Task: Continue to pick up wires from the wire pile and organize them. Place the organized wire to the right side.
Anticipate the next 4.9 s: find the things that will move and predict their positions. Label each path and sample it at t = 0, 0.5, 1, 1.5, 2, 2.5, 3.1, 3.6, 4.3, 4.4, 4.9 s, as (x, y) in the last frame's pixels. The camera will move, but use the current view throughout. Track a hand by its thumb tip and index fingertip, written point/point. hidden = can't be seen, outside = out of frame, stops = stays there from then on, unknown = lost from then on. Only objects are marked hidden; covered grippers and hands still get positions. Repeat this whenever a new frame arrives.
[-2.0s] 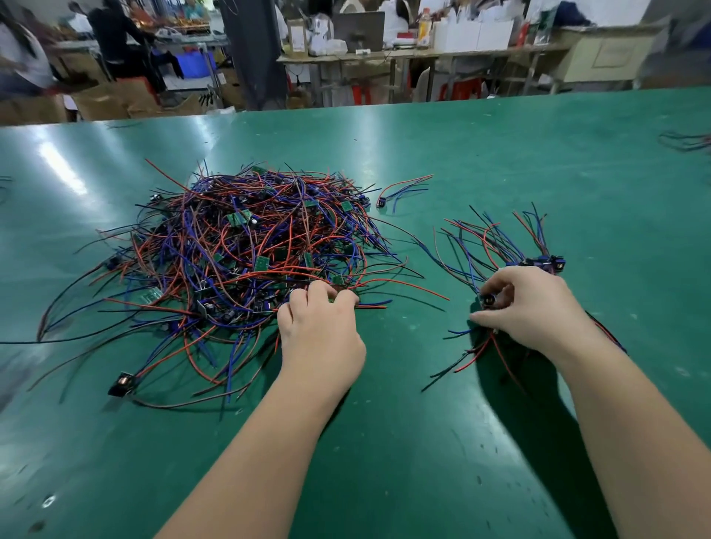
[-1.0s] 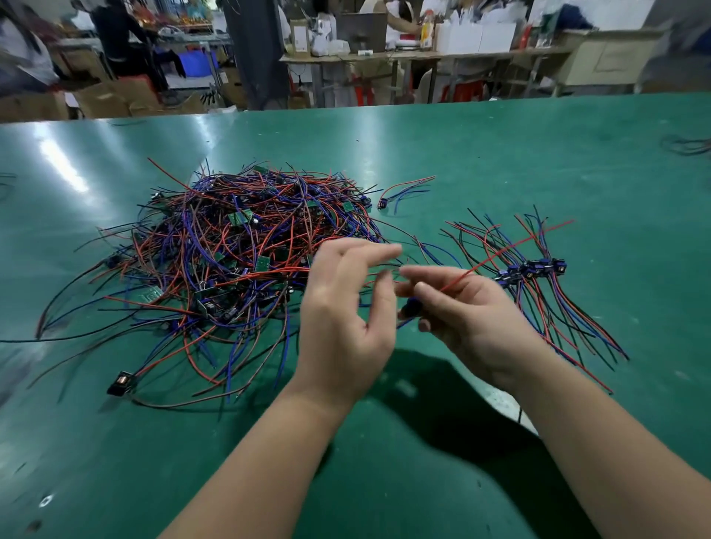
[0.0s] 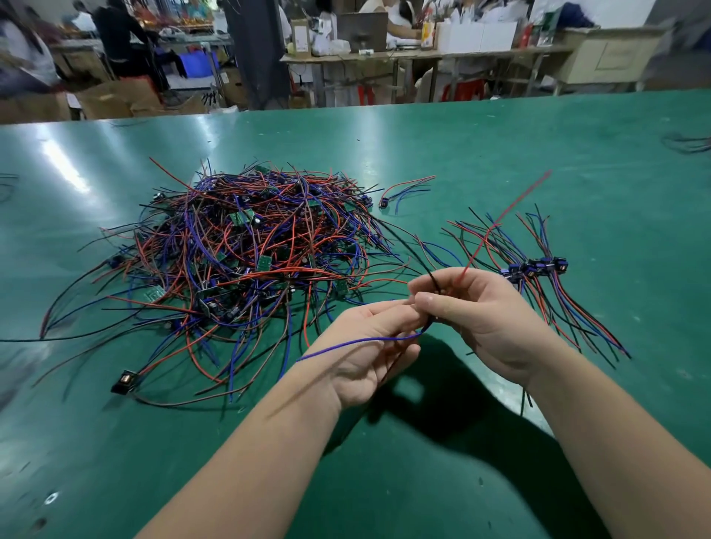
small circuit board with colored wires: (429, 315) (424, 303) (424, 310) (445, 349) (448, 333) (381, 254) (451, 303) (448, 355) (429, 347) (415, 332) (480, 276)
left hand: (420, 310)/(433, 309) (426, 306)/(426, 309) (434, 313)/(429, 314) (456, 354)/(450, 346) (445, 324)/(453, 320) (375, 256)/(377, 254) (440, 316)/(449, 310) (465, 361)/(455, 355) (444, 336)/(430, 337) (426, 315)/(416, 321) (377, 300)/(388, 295)
right hand: (419, 304)/(410, 290) (433, 292)/(433, 291) (438, 284)/(435, 287) (503, 246)/(513, 244) (496, 255)/(462, 281) (418, 304)/(407, 273) (448, 270)/(426, 267) (478, 255)/(478, 263) (492, 254)/(493, 244) (463, 269)/(460, 255) (470, 286)/(469, 262)

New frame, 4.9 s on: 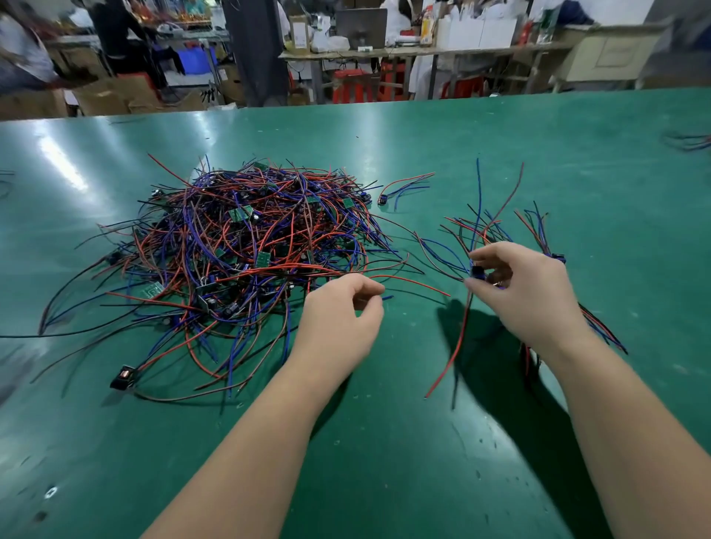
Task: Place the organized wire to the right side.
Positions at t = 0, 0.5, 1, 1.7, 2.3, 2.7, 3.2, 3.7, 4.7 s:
small circuit board with colored wires: (478, 272) (482, 287) (484, 284) hidden hidden hidden hidden hidden hidden
small circuit board with colored wires: hidden hidden hidden hidden (434, 284) (442, 293) (432, 313) (428, 292) (408, 303)
small circuit board with colored wires: hidden hidden hidden hidden (420, 288) (428, 300) (416, 305) (325, 264) hidden
left hand: (375, 296)/(386, 291) (330, 289)/(333, 271) (311, 293)/(310, 262) (346, 251)/(353, 224) (396, 279)/(384, 225) (425, 294)/(430, 289) (418, 312)/(421, 308) (333, 263)/(322, 259) (409, 300)/(410, 290)
right hand: (468, 282)/(467, 258) (475, 291)/(475, 281) (490, 280)/(482, 277) (467, 281)/(451, 270) (463, 251)/(450, 246) (455, 254)/(442, 254) (428, 278)/(421, 269) (430, 309)/(428, 287) (412, 297)/(404, 300)

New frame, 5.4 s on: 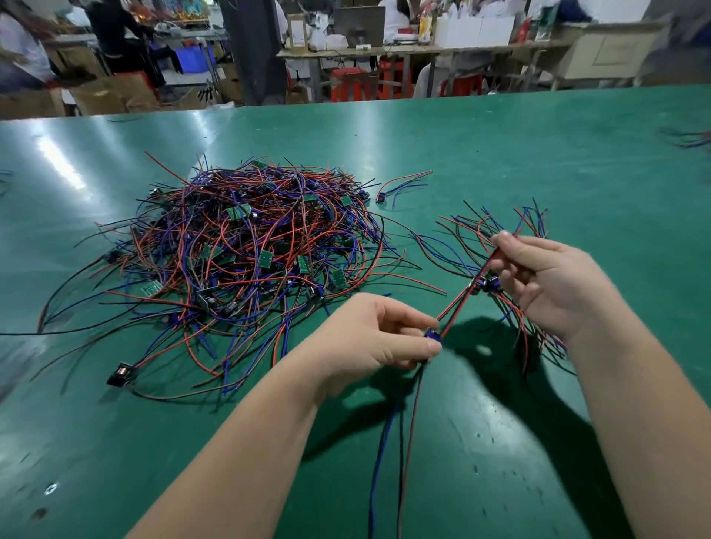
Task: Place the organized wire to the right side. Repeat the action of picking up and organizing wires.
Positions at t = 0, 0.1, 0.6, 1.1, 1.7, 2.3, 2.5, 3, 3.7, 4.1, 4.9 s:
small circuit board with colored wires: (432, 338) (434, 344) (408, 283) (357, 253) (438, 295) (440, 379) (421, 329) (447, 272) (513, 278) (509, 281) (507, 268)
left hand: (438, 349)/(442, 328) (438, 358)/(450, 335) (425, 294)/(427, 261) (369, 252)/(353, 248) (426, 302)/(425, 284) (452, 382)/(454, 375) (430, 319)/(424, 319) (397, 289)/(414, 281) (321, 301)/(328, 269) (337, 297)/(320, 269) (340, 294)/(328, 280)
right hand: (491, 238)/(494, 242) (494, 236)/(502, 241) (449, 269)/(442, 269) (455, 239)/(421, 253) (432, 279)/(432, 276) (499, 229)/(500, 236) (474, 242)/(481, 237) (435, 282)/(435, 266) (514, 282)/(510, 282) (522, 284)/(506, 275) (525, 261)/(504, 255)

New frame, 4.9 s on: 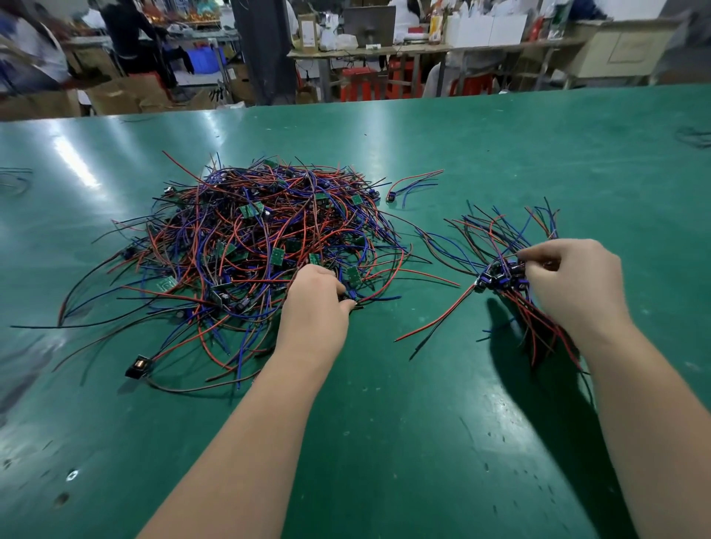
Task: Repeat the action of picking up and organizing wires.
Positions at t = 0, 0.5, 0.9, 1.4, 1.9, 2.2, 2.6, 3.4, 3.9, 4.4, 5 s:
small circuit board with colored wires: (343, 297) (409, 280) (436, 309) (458, 344) (352, 235) (403, 251) (443, 289) (451, 368) (444, 281) (536, 270) hidden
left hand: (350, 292)/(338, 278) (423, 295)/(402, 285) (442, 315)/(439, 314) (463, 349)/(473, 341) (336, 232)/(352, 244) (412, 270)/(397, 248) (420, 280)/(437, 280) (462, 357)/(462, 361) (418, 280)/(426, 295) (316, 298)/(323, 276) (350, 244)/(348, 234)
right hand: (537, 261)/(516, 254) (422, 274)/(411, 287) (433, 290)/(430, 285) (497, 230)/(483, 235) (439, 291)/(414, 278) (448, 267)/(417, 273) (442, 273)/(431, 271) (512, 231)/(504, 238) (434, 292)/(433, 277) (533, 271)/(532, 261) (503, 254)/(493, 252)

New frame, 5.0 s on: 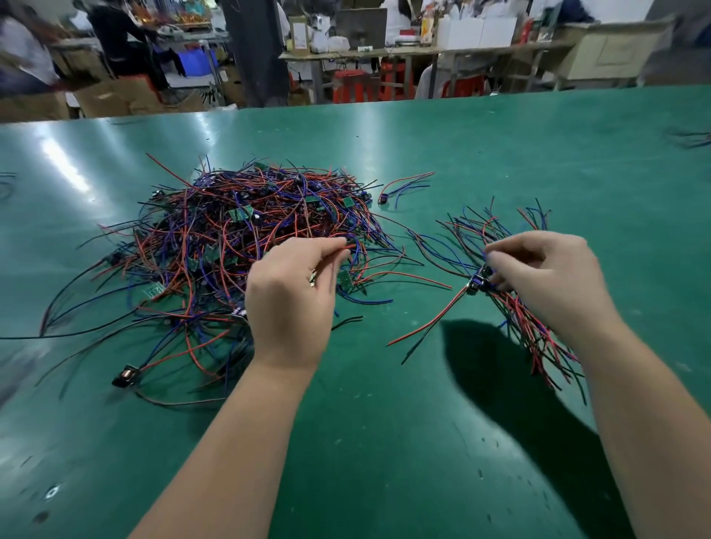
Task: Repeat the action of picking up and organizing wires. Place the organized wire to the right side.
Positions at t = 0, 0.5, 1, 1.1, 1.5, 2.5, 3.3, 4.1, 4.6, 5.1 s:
small circuit board with colored wires: (314, 277) (362, 270) (409, 264) (389, 248) (437, 265) (452, 338) (402, 265) (445, 323) (424, 298) (541, 213)
left hand: (339, 248)/(337, 237) (431, 291)/(432, 262) (393, 275)/(394, 279) (379, 258)/(382, 271) (420, 274)/(447, 295) (458, 339)/(455, 358) (411, 269)/(404, 271) (458, 317)/(450, 332) (432, 287)/(428, 302) (420, 295)/(422, 306)
right hand: (494, 256)/(484, 254) (398, 302)/(395, 290) (479, 226)/(488, 229) (485, 234)/(502, 242) (457, 249)/(437, 235) (479, 248)/(480, 255) (409, 312)/(407, 269) (446, 269)/(457, 272) (502, 220)/(515, 221) (540, 212)/(543, 196)

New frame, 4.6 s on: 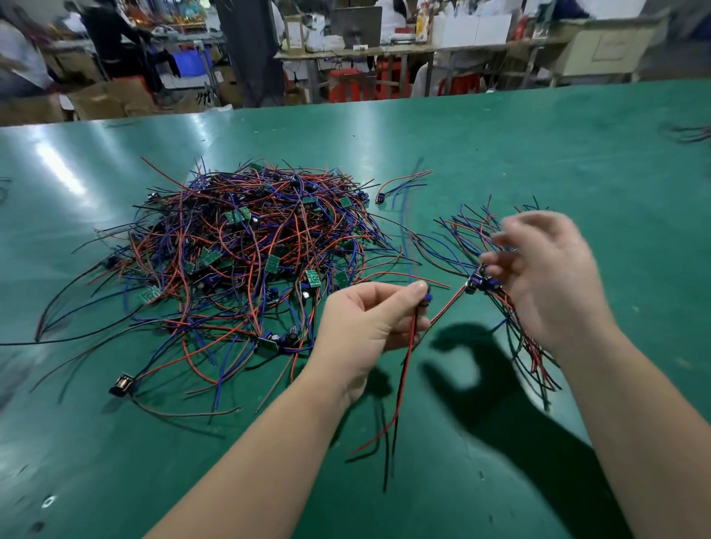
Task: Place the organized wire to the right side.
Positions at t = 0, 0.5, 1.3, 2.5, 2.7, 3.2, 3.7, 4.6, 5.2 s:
small circuit board with colored wires: (423, 298) (540, 211) hidden hidden hidden hidden hidden hidden hidden
small circuit board with colored wires: (313, 279) (313, 279) (313, 279) (314, 278) (314, 278) (315, 273) (389, 251) (455, 363) (424, 279)
aligned bundle of wired circuit boards: (518, 268) (518, 268) (516, 270) (551, 269) stops
left hand: (431, 287)/(428, 302) (419, 295)/(422, 306) (499, 400)/(500, 351) (331, 295)/(315, 280) (341, 287)/(318, 282) (315, 271)/(320, 249) (394, 263)/(361, 209) (464, 357)/(475, 351) (420, 286)/(409, 266)
right hand: (501, 218)/(514, 219) (539, 210)/(542, 193) (459, 299)/(459, 265) (463, 276)/(451, 264) (463, 275)/(451, 266) (464, 270)/(450, 263) (430, 262)/(399, 273) (494, 231)/(489, 241) (438, 296)/(428, 281)

